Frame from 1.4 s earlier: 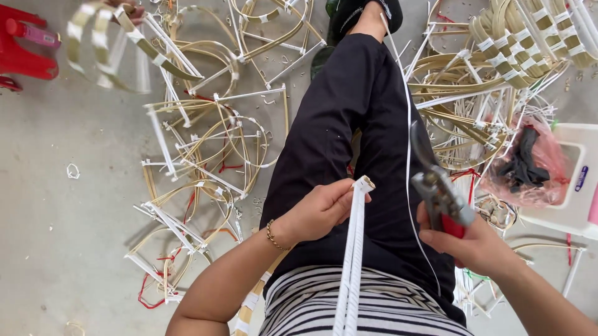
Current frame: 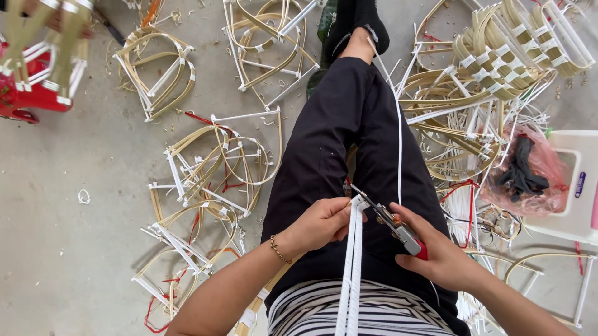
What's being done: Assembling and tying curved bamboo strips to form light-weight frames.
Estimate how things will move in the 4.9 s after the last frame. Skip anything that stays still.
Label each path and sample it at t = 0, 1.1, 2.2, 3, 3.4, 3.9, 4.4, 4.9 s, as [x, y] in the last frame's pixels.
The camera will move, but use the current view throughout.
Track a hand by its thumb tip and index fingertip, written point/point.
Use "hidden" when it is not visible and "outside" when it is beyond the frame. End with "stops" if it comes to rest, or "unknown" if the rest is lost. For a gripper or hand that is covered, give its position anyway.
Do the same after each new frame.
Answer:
curved bamboo frame with white crossbar: [351, 266] [357, 273] [355, 256] [350, 262] [355, 266] [331, 253] [344, 228] [305, 208]
red-handled pruning shears: [397, 227] [382, 163] [437, 216] [400, 227] [401, 226] [388, 218] [474, 216] [468, 225]
black cloth: [520, 170] [520, 170] [520, 170] [520, 170] [520, 170] [520, 170] [520, 170] [528, 158]
left hand: [356, 207]/[363, 223] [364, 225]/[365, 214] [356, 198]/[353, 220] [355, 199]/[354, 226] [360, 204]/[354, 234] [348, 209]/[345, 230] [335, 156]/[330, 147] [263, 221]/[241, 191]
right hand: [398, 261]/[387, 206] [367, 201]/[364, 169] [412, 254]/[411, 233] [404, 264]/[389, 205] [404, 262]/[395, 206] [406, 238]/[397, 215] [461, 227]/[472, 232] [496, 175]/[514, 163]

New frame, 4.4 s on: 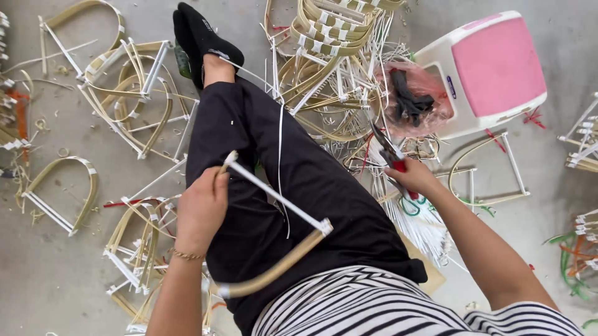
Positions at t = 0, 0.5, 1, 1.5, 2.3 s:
curved bamboo frame with white crossbar: [266, 233] [245, 230] [233, 160] [270, 151] [258, 121]
black cloth: [407, 98] [403, 90] [398, 96] [206, 136] hidden
left hand: [222, 177]/[218, 172] [209, 264]/[175, 249] [226, 214]/[218, 189] [235, 224]/[234, 191] [200, 247]/[208, 208]
right hand: [385, 173]/[398, 172] [393, 116]/[401, 99] [407, 103]/[408, 96] [225, 141]/[221, 103] [263, 163]/[261, 168]

